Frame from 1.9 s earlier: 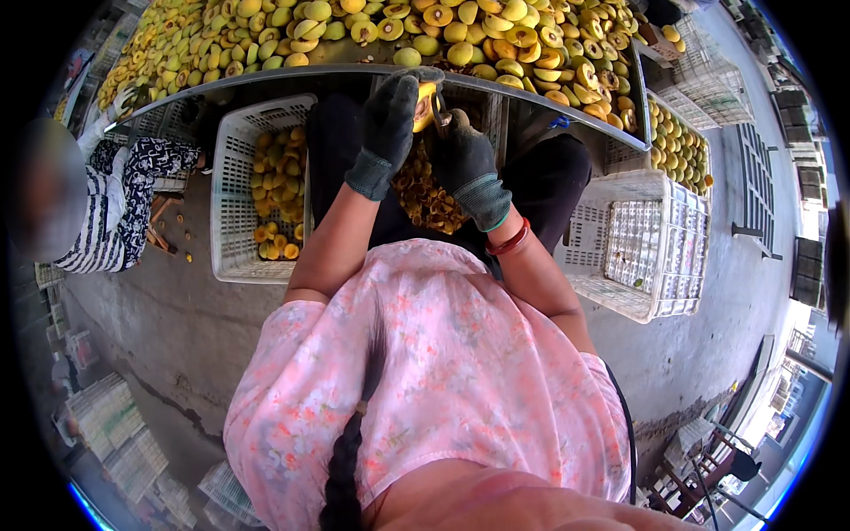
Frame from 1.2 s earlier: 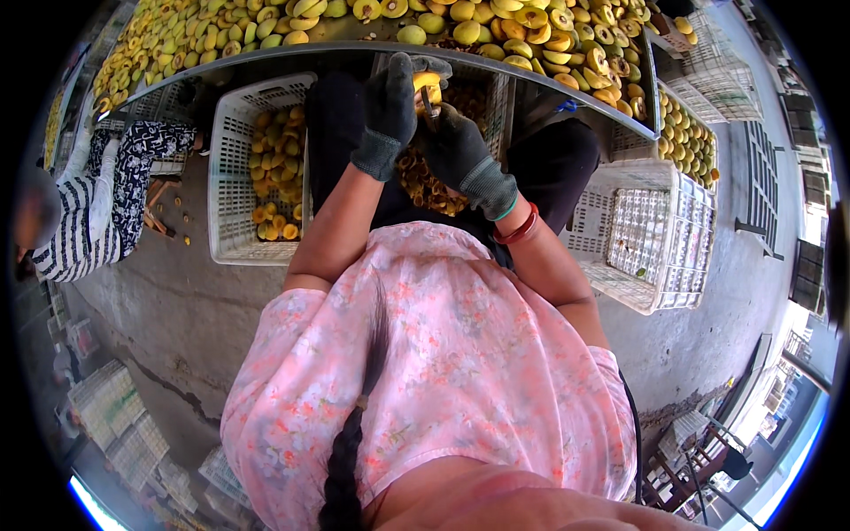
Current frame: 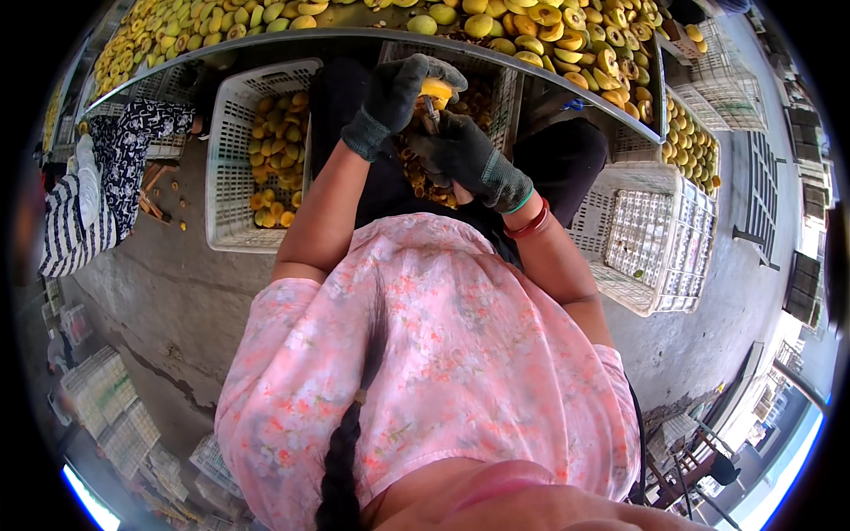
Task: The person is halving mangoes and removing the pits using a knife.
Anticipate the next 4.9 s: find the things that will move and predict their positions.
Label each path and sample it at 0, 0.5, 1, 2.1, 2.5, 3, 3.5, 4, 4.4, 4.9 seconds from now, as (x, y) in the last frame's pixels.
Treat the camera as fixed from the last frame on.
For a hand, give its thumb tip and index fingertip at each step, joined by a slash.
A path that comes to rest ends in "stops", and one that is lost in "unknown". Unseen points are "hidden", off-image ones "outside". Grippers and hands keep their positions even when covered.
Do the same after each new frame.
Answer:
small pitting knife: (432, 118) (434, 125) (433, 115) (451, 116) (466, 78) (467, 87) (449, 94) (441, 99) (439, 99) (445, 104)
yellow mango half: (434, 92) (440, 95) (384, 62) hidden hidden hidden hidden hidden hidden hidden
yellow-green mango half: (421, 24) (421, 24) (421, 24) (412, 14) (432, 36) (443, 70) (434, 72) (436, 73) (438, 73) (444, 77)
left hand: (421, 57)/(456, 79) (424, 52)/(460, 84) (341, 26)/(392, 34) (427, 5)/outside (403, 7)/(443, 16) (428, 32)/(462, 44) (410, 26)/(461, 48) (410, 31)/(457, 54) (420, 27)/(462, 58) (429, 32)/(468, 63)
right hand: (412, 142)/(414, 143) (418, 149)/(418, 147) (418, 134)/(426, 129) (445, 130)/(454, 128) (455, 94)/(465, 94) (449, 103)/(457, 94) (432, 116)/(435, 94) (429, 124)/(429, 110) (422, 124)/(418, 111) (426, 129)/(419, 128)

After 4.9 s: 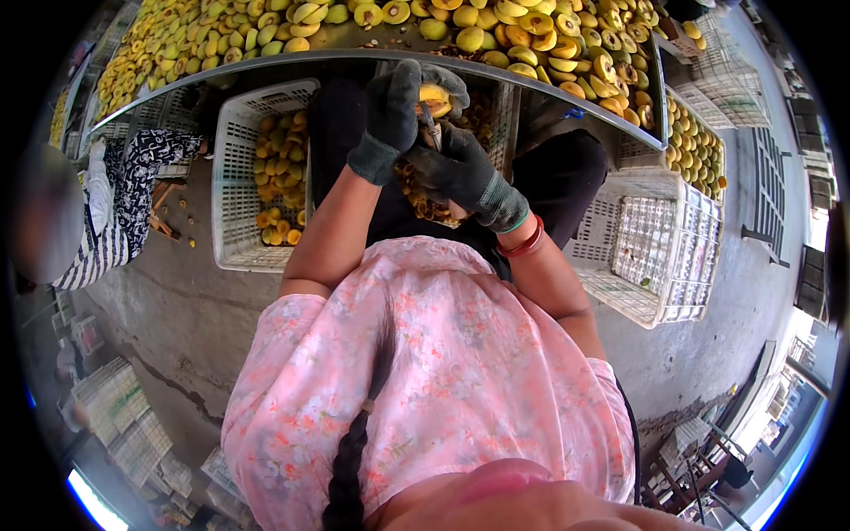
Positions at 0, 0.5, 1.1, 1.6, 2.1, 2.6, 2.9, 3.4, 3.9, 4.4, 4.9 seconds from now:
small pitting knife: (432, 130) (418, 144) (430, 133) (447, 138) (451, 103) (496, 92) (449, 109) (458, 117) (449, 118) (447, 140) (434, 133)
yellow-green mango half: (433, 100) (393, 72) hidden hidden hidden hidden hidden hidden hidden hidden hidden
yellow-green mango half: (368, 15) (368, 15) (368, 15) (386, 26) (410, 43) (432, 84) (439, 84) (449, 90) (451, 84) (455, 109) (329, 75)
left hand: (409, 58)/(453, 86) (347, 38)/(409, 48) (329, 34)/(311, 18) (386, 29)/(374, 21) (413, 38)/(417, 23) (440, 86)/(429, 55) (433, 72)/(431, 61) (423, 71)/(451, 59) (429, 78)/(459, 65) (434, 88)/(458, 87) (310, 64)/(314, 55)
right hand: (414, 157)/(407, 155) (406, 168)/(411, 171) (425, 147)/(438, 140) (435, 155)/(441, 140) (435, 121)/(442, 120) (462, 107)/(467, 101) (429, 136)/(434, 127) (438, 130)/(437, 116) (434, 133)/(427, 129) (431, 160)/(431, 160) (424, 152)/(433, 148)

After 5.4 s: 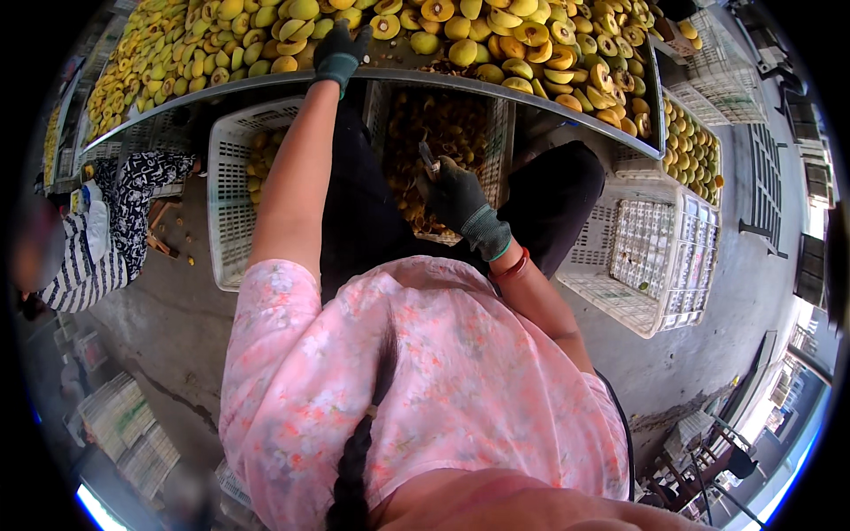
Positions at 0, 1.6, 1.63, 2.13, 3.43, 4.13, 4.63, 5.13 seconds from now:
small pitting knife: (429, 159) (449, 154) (449, 155) (448, 159) (418, 171) (402, 159) (449, 136) (464, 141)
yellow mango half: (385, 25) (429, 123) (428, 124) (442, 128) (403, 118) (334, 138) hidden hidden
left hand: (372, 28)/(346, 20) (407, 127)/(426, 96) (407, 128)/(426, 96) (435, 136)/(445, 106) (358, 83)/(411, 89) (295, 120)/(334, 110) (380, 30)/(361, 20) (452, 15)/(423, 5)
right hand: (420, 180)/(432, 175) (425, 176)/(427, 167) (424, 176)/(427, 168) (429, 180)/(429, 175) (406, 195)/(408, 190) (386, 176)/(396, 146) (438, 153)/(448, 137) (451, 159)/(461, 151)

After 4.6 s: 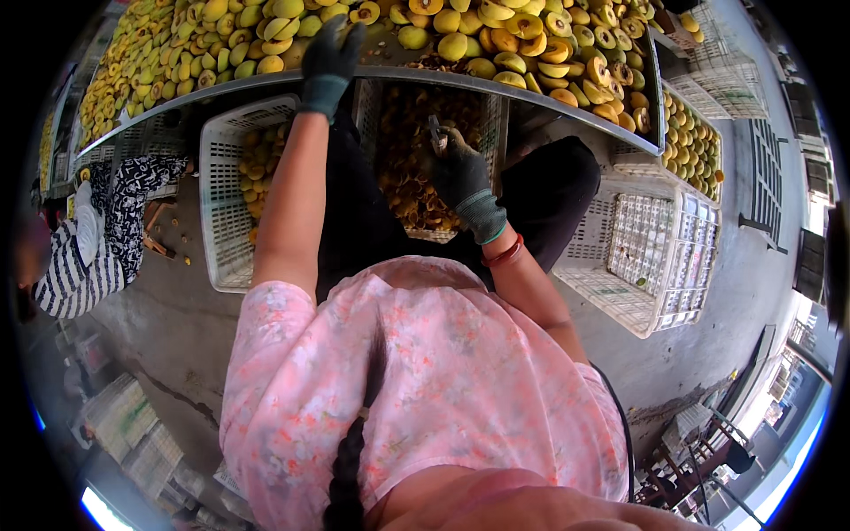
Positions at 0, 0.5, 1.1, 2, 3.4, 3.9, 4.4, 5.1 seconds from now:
small pitting knife: (437, 135) (452, 140) (444, 123) (435, 136) (429, 180) (421, 162) (424, 165) (458, 124)
yellow mango half: hidden (426, 3) (423, 104) (430, 119) (433, 152) hidden hidden hidden
yellow mango half: hidden hidden hidden hidden hidden hidden (393, 18) (419, 82)
left hand: (362, 27)/(344, 17) (439, 8)/outside (403, 83)/(427, 70) (405, 109)/(438, 97) (415, 106)/(456, 134) (258, 97)/(239, 95) (413, 24)/(391, 2) (400, 88)/(421, 49)
right hand: (426, 153)/(436, 137) (439, 158)/(450, 149) (433, 143)/(441, 135) (421, 168)/(414, 152) (421, 203)/(411, 195) (411, 184)/(419, 186) (414, 184)/(423, 187) (436, 147)/(440, 146)

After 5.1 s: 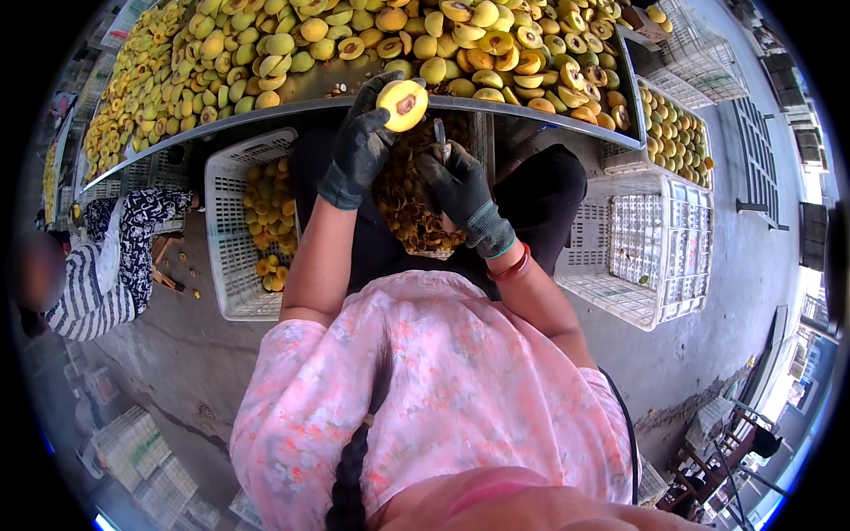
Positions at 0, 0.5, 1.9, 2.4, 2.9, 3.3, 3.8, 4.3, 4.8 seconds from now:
small pitting knife: (441, 141) (472, 132) (430, 160) (424, 180) (405, 178) (404, 184) (433, 174) (450, 168) (447, 146)
yellow mango half: (401, 105) (422, 125) (426, 133) (424, 153) (407, 142) (296, 125) hidden hidden hidden
browned yellow mango half: hidden hidden hidden hidden hidden hidden hidden (442, 18) (405, 105)
left hand: (384, 112)/(400, 75) (417, 127)/(416, 97) (389, 98)/(438, 106) (393, 119)/(443, 139) (373, 96)/(424, 120) (252, 112)/(291, 97) (441, 30)/(413, 1) (455, 37)/outside (384, 110)/(401, 78)
right hand: (423, 163)/(426, 163) (451, 152)/(454, 143) (415, 187)/(407, 186) (410, 212)/(404, 206) (394, 199)/(394, 188) (401, 200)/(408, 187) (432, 181)/(441, 182) (445, 182)/(457, 171) (433, 165)/(440, 159)

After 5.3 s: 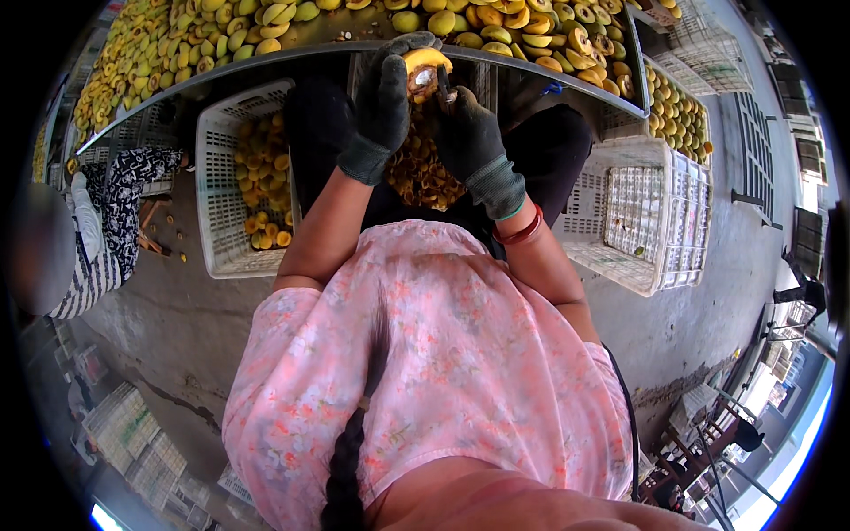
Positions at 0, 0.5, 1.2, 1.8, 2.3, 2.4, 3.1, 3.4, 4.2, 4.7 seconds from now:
small pitting knife: (444, 89) (439, 88) (430, 92) (423, 88) (425, 90) (426, 90) (435, 103) (433, 100) (425, 98) (412, 98)
left hand: (392, 57)/(425, 38) (403, 62)/(430, 42) (394, 62)/(423, 45) (382, 51)/(421, 46) (392, 62)/(426, 49) (395, 64)/(426, 50) (404, 74)/(429, 57) (403, 72)/(433, 55) (394, 71)/(422, 53) (363, 68)/(403, 56)
right hand: (430, 113)/(436, 103) (426, 118)/(422, 108) (416, 123)/(412, 120) (406, 120)/(404, 117) (413, 129)/(409, 120) (412, 134)/(410, 126) (425, 137)/(421, 132) (420, 148)/(412, 133) (419, 154)/(417, 149) (409, 132)/(403, 108)

